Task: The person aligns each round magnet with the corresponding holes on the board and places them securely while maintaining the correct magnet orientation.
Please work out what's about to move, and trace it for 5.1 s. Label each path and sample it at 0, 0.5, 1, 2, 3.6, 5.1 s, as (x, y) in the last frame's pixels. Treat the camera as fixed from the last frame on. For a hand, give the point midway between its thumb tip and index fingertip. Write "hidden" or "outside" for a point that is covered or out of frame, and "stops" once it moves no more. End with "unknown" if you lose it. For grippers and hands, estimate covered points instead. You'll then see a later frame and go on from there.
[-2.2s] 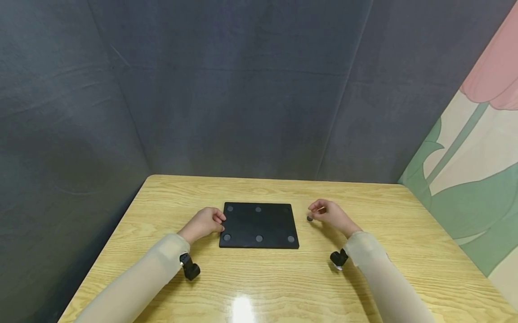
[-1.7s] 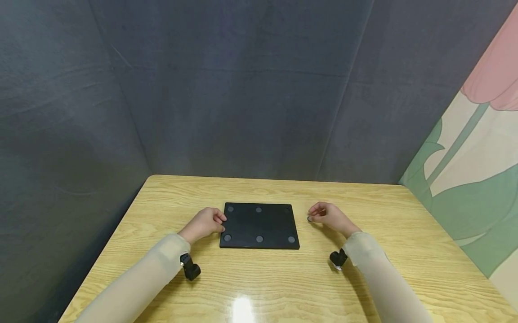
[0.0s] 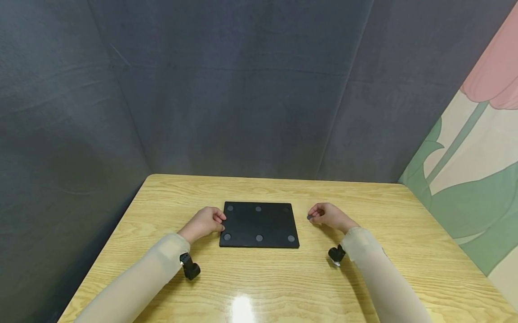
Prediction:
round dark gray magnet: (309, 216) (310, 217) (309, 216) (307, 215) (293, 201) (287, 205)
right hand: (316, 218) (316, 219) (316, 218) (314, 216) (300, 203) (294, 206)

